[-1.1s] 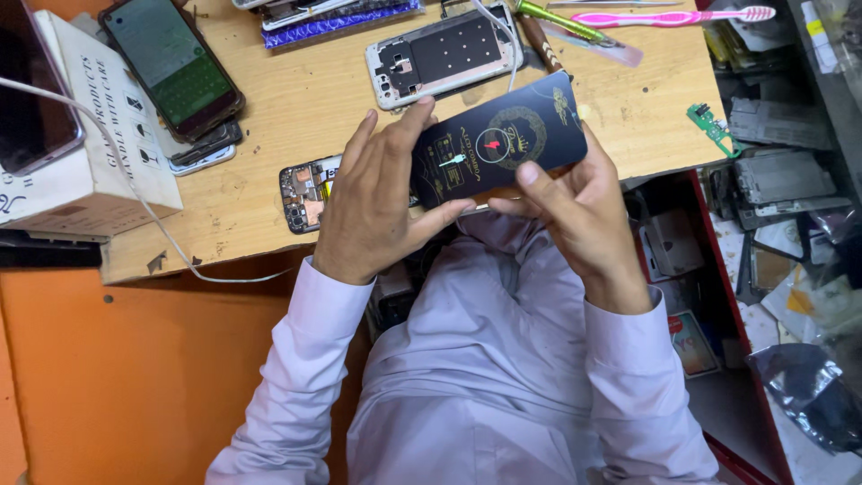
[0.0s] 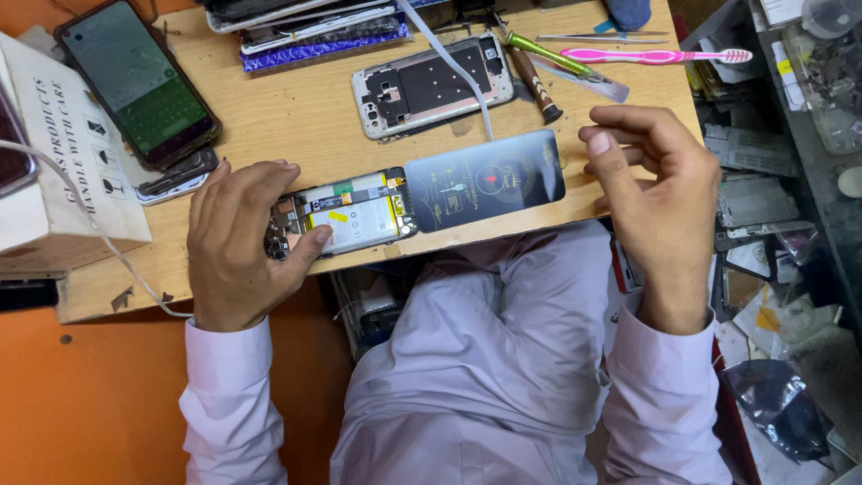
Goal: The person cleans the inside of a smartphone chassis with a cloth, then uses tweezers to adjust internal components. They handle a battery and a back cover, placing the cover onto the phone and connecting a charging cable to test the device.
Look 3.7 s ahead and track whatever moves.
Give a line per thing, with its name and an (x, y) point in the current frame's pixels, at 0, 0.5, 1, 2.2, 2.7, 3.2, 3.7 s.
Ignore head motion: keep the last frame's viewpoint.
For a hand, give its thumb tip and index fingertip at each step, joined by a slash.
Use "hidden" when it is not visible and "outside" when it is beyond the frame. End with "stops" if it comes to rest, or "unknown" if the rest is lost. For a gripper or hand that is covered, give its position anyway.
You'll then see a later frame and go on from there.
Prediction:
left hand: (331, 226)/(289, 169) (330, 221)/(291, 173) (327, 221)/(297, 177) (273, 207)/(277, 199) (290, 200)/(289, 196) (238, 203)/(262, 183) (243, 195)/(260, 172)
right hand: (593, 135)/(601, 118) (552, 118)/(556, 104) (554, 114)/(560, 100) (553, 115)/(559, 103) (559, 112)/(566, 94) stops

